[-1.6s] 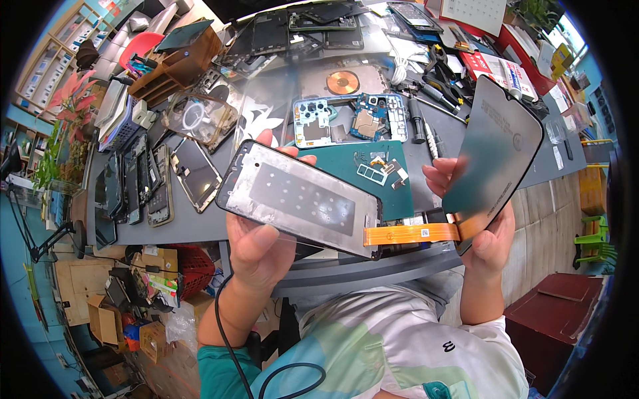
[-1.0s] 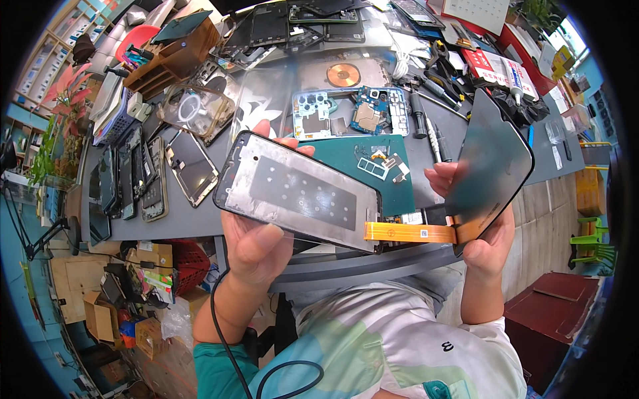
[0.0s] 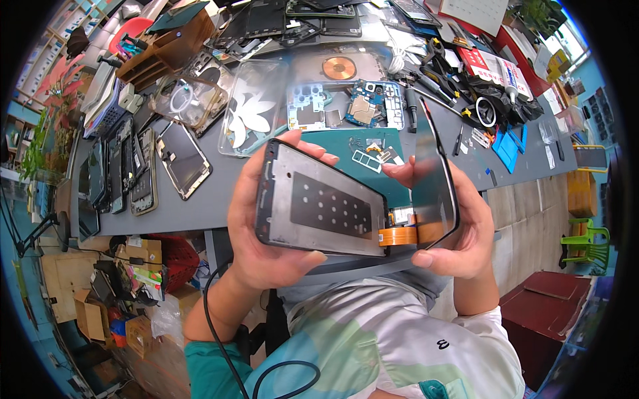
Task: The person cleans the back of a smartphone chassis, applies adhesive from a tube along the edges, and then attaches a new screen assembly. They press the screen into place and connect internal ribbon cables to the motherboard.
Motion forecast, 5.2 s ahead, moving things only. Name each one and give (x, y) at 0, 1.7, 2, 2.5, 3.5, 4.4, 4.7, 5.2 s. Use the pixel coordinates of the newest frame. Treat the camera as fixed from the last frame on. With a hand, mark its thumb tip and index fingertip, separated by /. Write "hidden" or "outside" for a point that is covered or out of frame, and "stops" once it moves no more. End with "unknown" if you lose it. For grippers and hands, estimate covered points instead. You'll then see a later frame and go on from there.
smartphone chassis with battery: (321, 201) (326, 205) (322, 206) (323, 205) (321, 209) (323, 209) (324, 209) (336, 212)
black phone screen assembly: (434, 180) (381, 190) (372, 192) (362, 197) (353, 208) (350, 209) (350, 209) (349, 215)
left hand: (324, 256)/(285, 131) (346, 292)/(299, 136) (346, 290)/(297, 136) (344, 270)/(303, 144) (348, 274)/(312, 139) unknown
right hand: (413, 263)/(418, 157) (384, 277)/(384, 166) (381, 277)/(381, 170) (377, 274)/(375, 174) (373, 274)/(368, 181) (373, 274)/(368, 182) (373, 274)/(369, 184) (370, 276)/(371, 187)

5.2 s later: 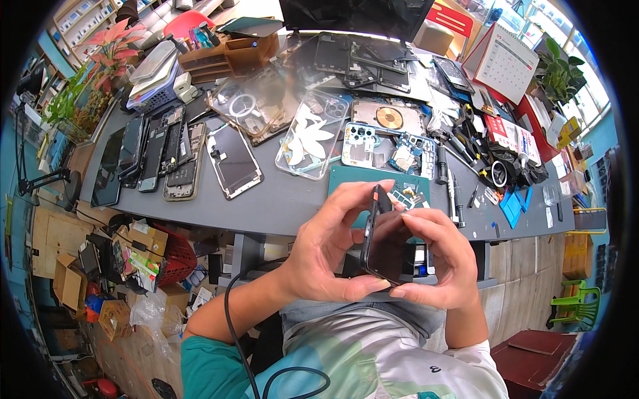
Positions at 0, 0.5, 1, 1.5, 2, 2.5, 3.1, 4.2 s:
smartphone chassis with battery: (377, 235) (388, 225) (386, 217) (385, 216) (390, 230) (396, 246) (395, 247) (385, 241)
black phone screen assembly: (387, 239) (393, 226) (388, 217) (387, 217) (391, 232) (399, 254) (399, 253) (384, 243)
left hand: (381, 287)/(376, 176) (383, 276)/(385, 189) (377, 221)/(363, 175) (372, 218)/(369, 183) (375, 234)/(374, 201) (382, 259)/(388, 226) (383, 245)/(390, 219) (337, 218)/(348, 190)
right hand: (392, 295)/(407, 220) (396, 272)/(424, 209) (391, 257)/(422, 205) (390, 256)/(423, 205) (397, 262)/(431, 203) (414, 237)/(416, 224) (414, 232)/(416, 216) (410, 277)/(422, 257)

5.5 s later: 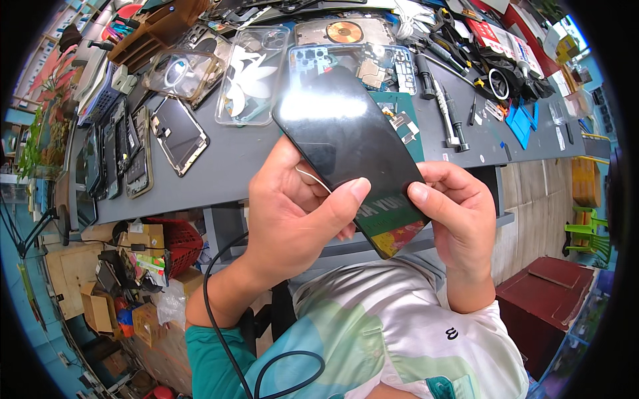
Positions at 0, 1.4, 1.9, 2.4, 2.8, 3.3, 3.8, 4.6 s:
smartphone chassis with battery: (354, 160) (377, 142) (381, 135) (420, 121) (382, 133) (376, 141) (377, 143) (375, 148)
black phone screen assembly: (354, 160) (377, 142) (381, 135) (420, 121) (382, 133) (383, 147) (385, 146) (382, 155)
left hand: (363, 182)/(344, 135) (383, 212)/(341, 107) (380, 221)/(331, 111) (366, 219)/(325, 136) (342, 189)/(334, 151) (359, 184)/(349, 151) (361, 185)/(353, 152) (353, 181)/(349, 154)
right hand: (415, 190)/(404, 167) (422, 189)/(422, 163) (424, 192)/(424, 164) (408, 189)/(414, 155) (366, 203)/(376, 179) (425, 201)/(419, 166) (390, 215)/(352, 158) (429, 174)/(409, 108)

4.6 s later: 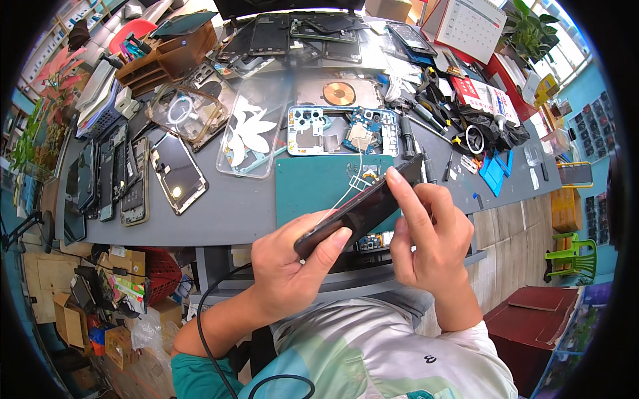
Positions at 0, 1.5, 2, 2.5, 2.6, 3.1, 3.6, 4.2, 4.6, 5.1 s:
smartphone chassis with battery: (359, 206) (371, 248) (386, 244) (386, 241) (384, 242) (355, 198) (360, 202) (368, 199) (368, 199) (374, 200)
black phone screen assembly: (364, 212) (373, 255) (386, 255) (385, 254) (384, 254) (355, 198) (360, 202) (368, 199) (368, 199) (374, 200)
left hand: (339, 235)/(336, 210) (353, 263)/(360, 247) (343, 267)/(347, 247) (336, 266)/(342, 248) (332, 263)/(339, 246) (286, 191)/(328, 191) (314, 214)/(342, 200) (340, 234)/(353, 207) (343, 236)/(354, 206) (341, 244)/(355, 216)
right hand: (405, 227)/(391, 173) (388, 257)/(397, 228) (417, 255)/(436, 194) (419, 250)/(434, 200) (421, 248)/(433, 197) (447, 188)/(443, 178) (414, 200)/(410, 212) (390, 216)/(393, 206) (384, 218)/(393, 210) (384, 231)/(395, 223)

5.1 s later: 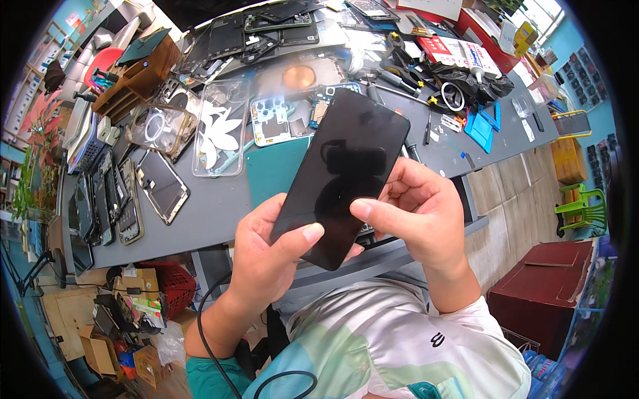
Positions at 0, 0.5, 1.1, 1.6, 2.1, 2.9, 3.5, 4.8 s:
smartphone chassis with battery: (342, 177) (335, 198) (338, 201) (340, 201) (346, 203) (302, 200) (279, 212) (281, 198)
black phone screen assembly: (342, 177) (335, 198) (338, 201) (340, 201) (346, 206) hidden hidden hidden
left hand: (314, 227)/(329, 196) (333, 232)/(341, 200) (336, 240)/(341, 200) (340, 239)/(339, 201) (346, 259)/(336, 195) (257, 197)/(325, 164) (263, 207)/(295, 178) (286, 211)/(292, 169)
right hand: (357, 206)/(370, 197) (355, 234)/(355, 209) (360, 221)/(353, 205) (358, 220)/(363, 198) (363, 234)/(368, 204) (335, 257)/(318, 213) (391, 203)/(387, 181) (352, 215)/(343, 198)

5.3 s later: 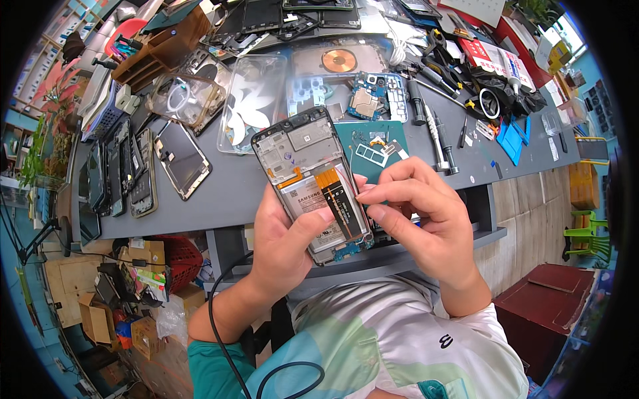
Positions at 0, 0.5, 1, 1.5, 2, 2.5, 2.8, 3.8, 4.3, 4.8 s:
smartphone chassis with battery: (313, 185) (314, 187) (312, 190) (312, 191) (318, 192) (323, 195) stops
left hand: (327, 210)/(324, 157) (343, 213)/(333, 169) (347, 220)/(338, 179) (345, 220)/(339, 183) (330, 204)/(332, 165) (323, 203)/(335, 163) (324, 202)/(337, 160) (329, 204)/(337, 164) (328, 206)/(332, 164) (333, 210)/(339, 167)
right hand: (376, 213)/(367, 195) (383, 205)/(384, 186) (376, 230)/(373, 192) (380, 232)/(374, 196) (402, 236)/(379, 236) (415, 216)/(374, 237) (421, 211)/(373, 240) (409, 208)/(374, 232) (410, 190)/(371, 211) (419, 171)/(368, 195)

